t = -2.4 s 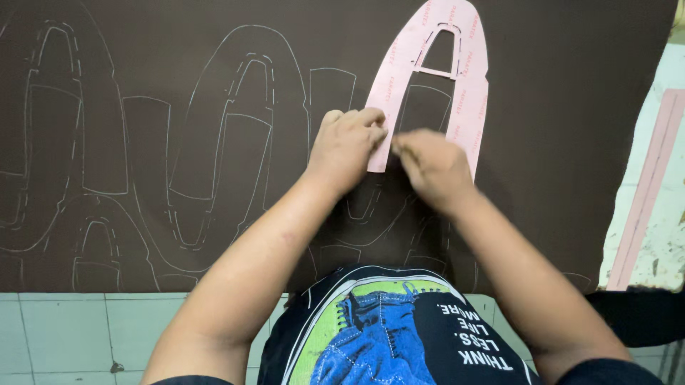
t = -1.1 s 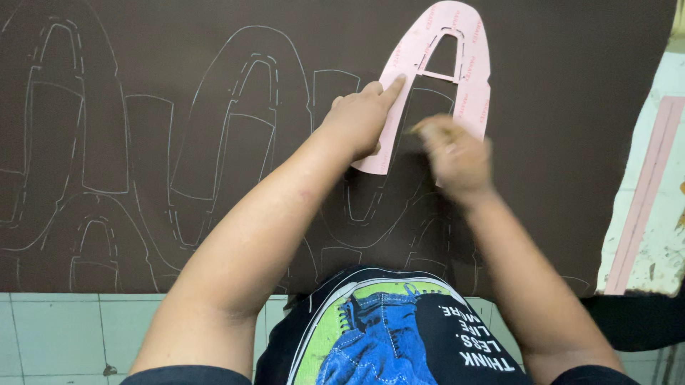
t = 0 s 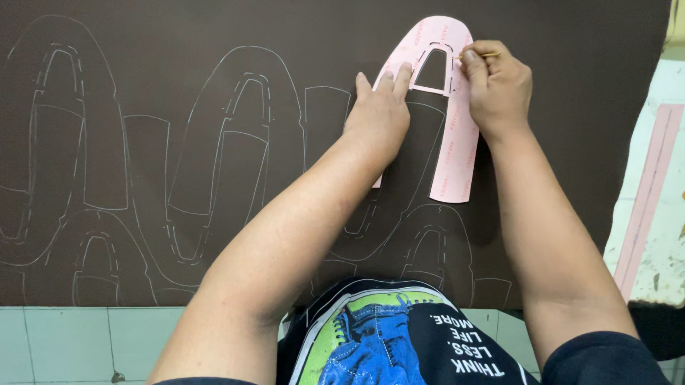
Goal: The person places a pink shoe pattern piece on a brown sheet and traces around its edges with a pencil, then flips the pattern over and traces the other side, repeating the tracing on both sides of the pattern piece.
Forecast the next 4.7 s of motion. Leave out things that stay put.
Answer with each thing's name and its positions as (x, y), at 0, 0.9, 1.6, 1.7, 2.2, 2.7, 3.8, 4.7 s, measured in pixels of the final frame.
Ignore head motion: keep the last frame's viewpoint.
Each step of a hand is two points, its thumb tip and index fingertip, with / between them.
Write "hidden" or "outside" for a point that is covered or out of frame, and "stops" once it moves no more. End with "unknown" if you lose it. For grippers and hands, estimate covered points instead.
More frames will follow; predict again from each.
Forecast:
thin yellow pencil: (476, 56) (477, 31) (453, 44) (440, 52) (444, 63) (440, 74) (483, 86) (502, 152)
left hand: (384, 129)/(387, 108) (388, 130)/(390, 111) (386, 124)/(402, 88) (388, 117)/(405, 83) (361, 157)/(397, 97) (361, 156)/(397, 96) (358, 160)/(412, 88) (353, 209)/(355, 165)
right hand: (468, 46)/(465, 47) (475, 21)/(465, 23) (449, 34)/(443, 36) (437, 38)/(439, 44) (436, 61)/(433, 64) (431, 72)/(426, 73) (478, 80)/(471, 84) (466, 148)/(514, 141)

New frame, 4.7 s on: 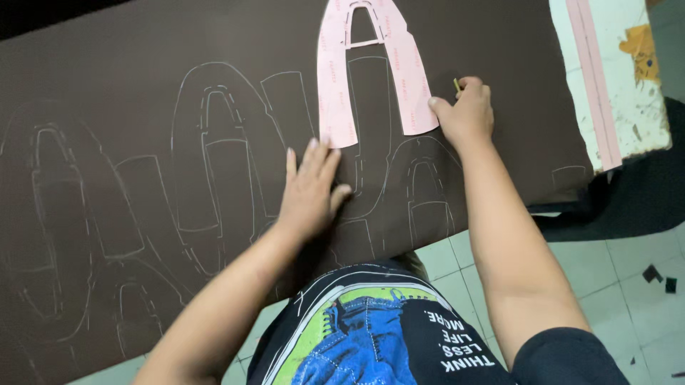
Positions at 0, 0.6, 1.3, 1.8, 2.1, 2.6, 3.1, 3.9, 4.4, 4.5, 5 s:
pink U-shaped shoe pattern: (366, 45) (488, 31) (536, 166) (495, 123) (479, 121) stops
thin yellow pencil: (457, 86) (528, 98) (623, 113) (568, 54) (533, 47) (519, 50) (516, 52) (509, 85) stops
left hand: (349, 189)/(335, 149) (355, 198)/(325, 163) (346, 197)/(319, 163) (274, 191)/(270, 175) (351, 186)/(344, 175) (427, 159)/(410, 127) (424, 157)/(412, 124) (414, 154)/(409, 126) (412, 155)/(411, 127) stops
right hand: (424, 96)/(463, 72) (488, 96)/(488, 104) (602, 110)/(603, 92) (534, 54)/(543, 40) (505, 53)/(508, 42) (493, 63)/(494, 53) (493, 60)/(494, 51) (489, 104)/(497, 84) stops

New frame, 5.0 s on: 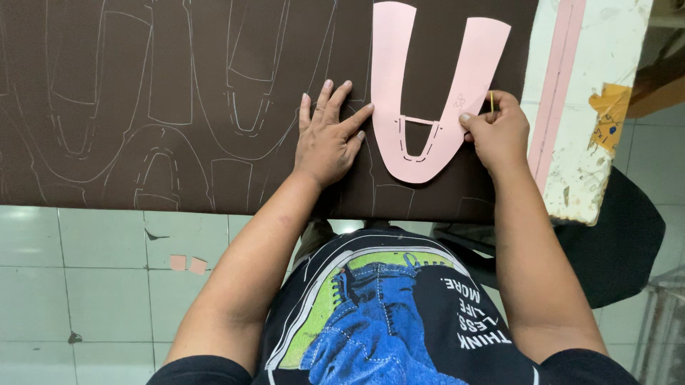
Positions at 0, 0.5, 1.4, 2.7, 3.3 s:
pink U-shaped shoe pattern: (420, 120) (418, 120) (434, 128) (432, 131) (419, 119)
left hand: (362, 135)/(373, 108) (361, 135)/(371, 108) (366, 142)/(371, 113) (381, 149)/(383, 115) (366, 136)/(363, 99)
right hand: (465, 117)/(480, 99) (462, 119)/(481, 99) (478, 118)/(495, 89) (478, 122)/(494, 99) (465, 115)/(480, 98)

